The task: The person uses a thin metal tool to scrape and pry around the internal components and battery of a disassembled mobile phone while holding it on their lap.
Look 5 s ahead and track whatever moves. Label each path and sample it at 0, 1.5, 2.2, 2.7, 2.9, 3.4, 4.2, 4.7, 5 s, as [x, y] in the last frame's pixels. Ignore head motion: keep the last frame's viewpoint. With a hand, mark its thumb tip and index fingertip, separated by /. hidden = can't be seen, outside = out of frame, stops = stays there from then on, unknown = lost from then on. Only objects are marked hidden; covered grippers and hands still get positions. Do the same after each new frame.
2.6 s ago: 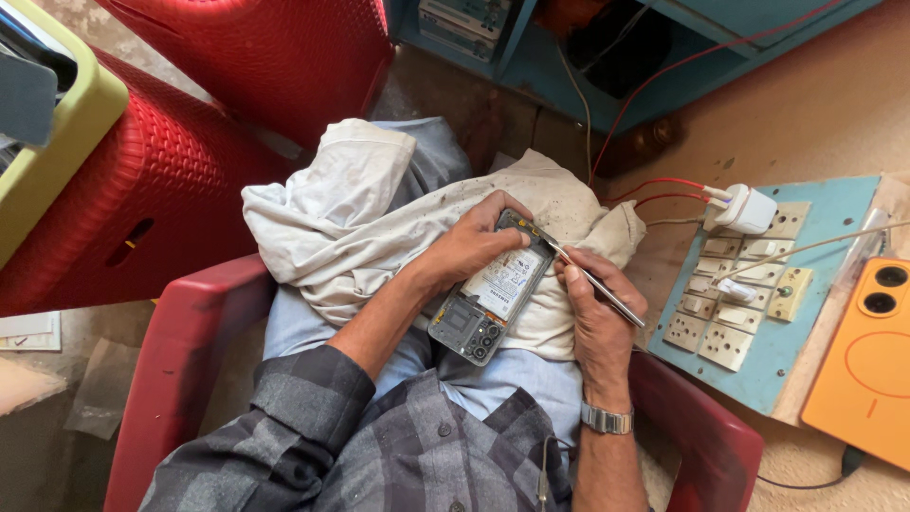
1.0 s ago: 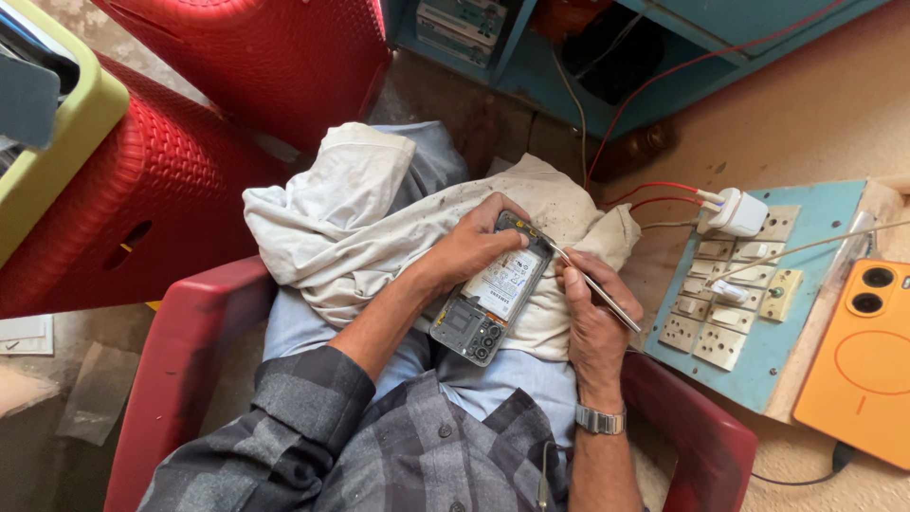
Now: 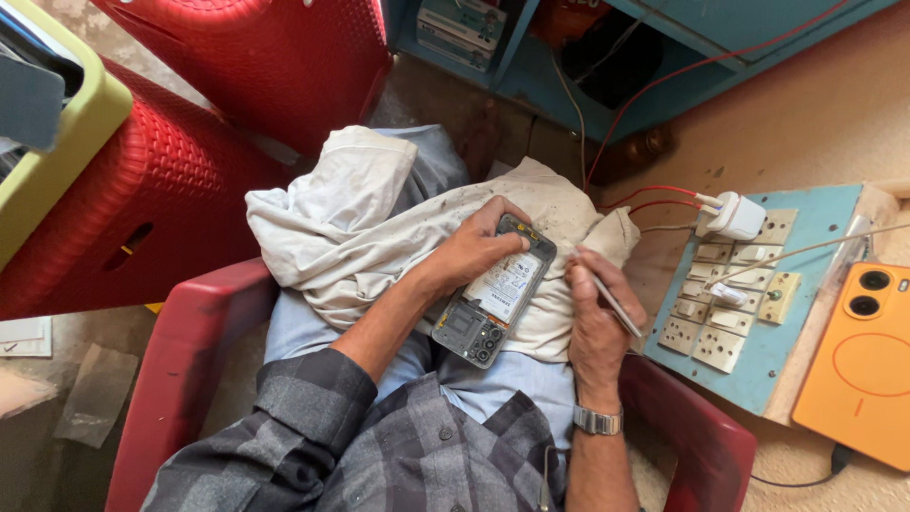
thin metal scraping tool: [604, 292] [582, 279] stops
right hand: [575, 272]/[578, 254] [555, 267]/[559, 249] [557, 270]/[560, 252] [558, 267]/[561, 249] [555, 268]/[558, 249] [553, 269]/[557, 250] [551, 267]/[559, 245] [560, 265]/[563, 248] [552, 267]/[559, 248]

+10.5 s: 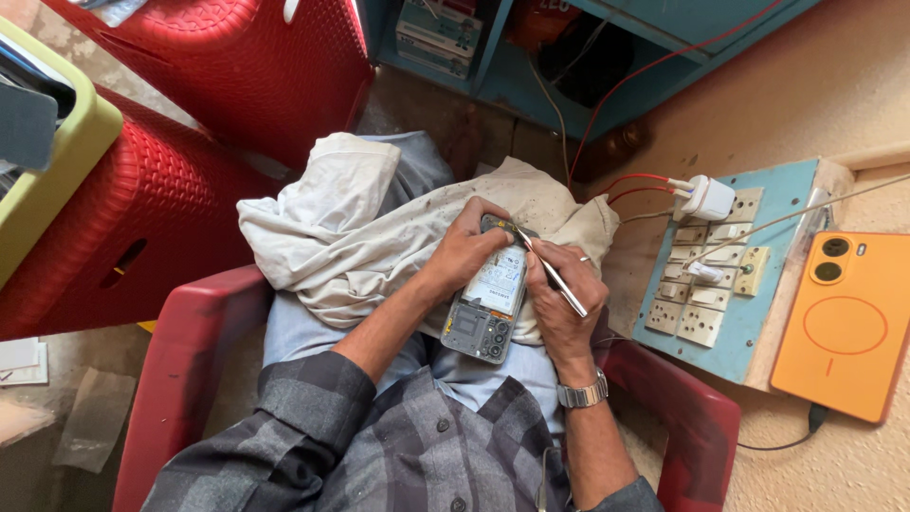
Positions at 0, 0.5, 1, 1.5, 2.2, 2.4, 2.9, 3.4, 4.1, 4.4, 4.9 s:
thin metal scraping tool: [552, 272] [557, 268] [559, 268] [561, 268] [564, 267] [576, 268] [569, 272] [565, 275] [569, 265] stops
right hand: [529, 256]/[534, 242] [533, 256]/[540, 240] [533, 254]/[540, 238] [537, 252]/[544, 238] [539, 251]/[546, 237] [555, 249]/[560, 236] [546, 264]/[550, 245] [542, 267]/[543, 252] [549, 261]/[549, 248] stops

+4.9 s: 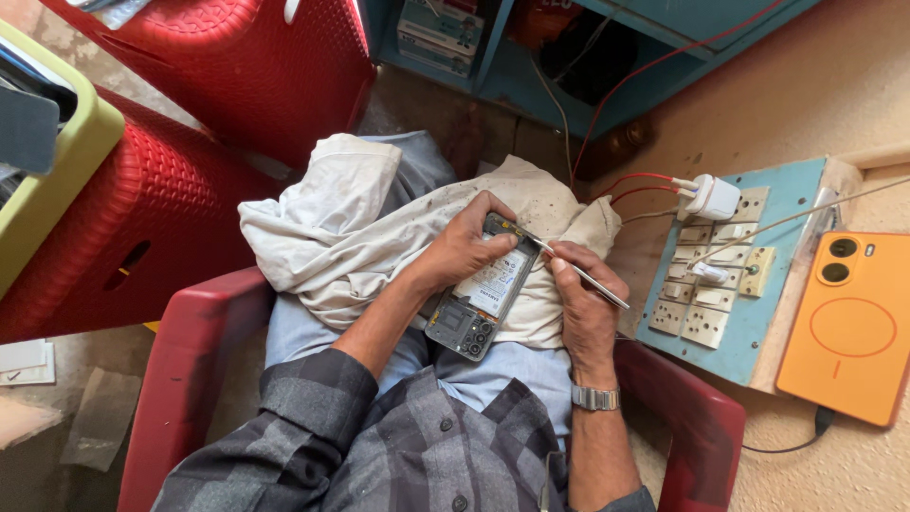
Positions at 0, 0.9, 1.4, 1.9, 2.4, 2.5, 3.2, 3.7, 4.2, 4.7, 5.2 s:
disassembled dark gray phone: [483, 287] [485, 286] [484, 287] [487, 287] [485, 287] [486, 286] [486, 287] [486, 285] [493, 286] [497, 277] [513, 251]
thin metal scraping tool: [573, 267] [571, 266] [573, 271] [583, 272] [574, 267] [576, 268] [574, 266] [587, 268] [600, 262] [600, 258] [550, 244]
left hand: [513, 239]/[509, 220] [516, 239]/[511, 220] [515, 239]/[511, 219] [516, 240]/[511, 220] [516, 238]/[511, 220] [515, 239]/[511, 221] [517, 239]/[512, 220] [517, 240]/[512, 222] [517, 236]/[510, 216] [505, 205]/[495, 206] [482, 192]/[495, 190]
right hand: [556, 264]/[556, 251] [550, 262]/[551, 248] [552, 265]/[551, 253] [564, 263]/[563, 250] [553, 263]/[552, 250] [556, 263]/[555, 250] [552, 261]/[552, 248] [564, 257]/[561, 247] [585, 251]/[584, 235] [584, 247]/[585, 232] [534, 228]/[533, 208]

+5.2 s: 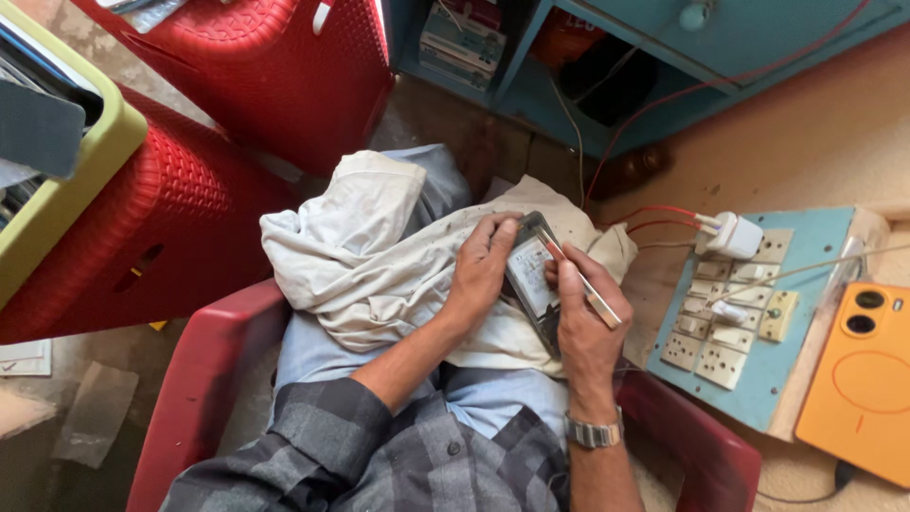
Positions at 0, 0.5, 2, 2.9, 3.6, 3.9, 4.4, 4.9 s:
disassembled dark gray phone: [540, 284] [538, 300] stops
thin metal scraping tool: [582, 282] [582, 284] [569, 296] [554, 296] [559, 296] [568, 296] stops
left hand: [511, 222]/[523, 219] [530, 246]/[532, 236] [530, 270]/[533, 236] stops
right hand: [566, 265]/[565, 243] [565, 268]/[568, 248] [552, 275]/[554, 257] [538, 281]/[536, 261] [540, 280]/[540, 261] [550, 277]/[549, 256] [552, 275]/[551, 254] [557, 271]/[558, 252]

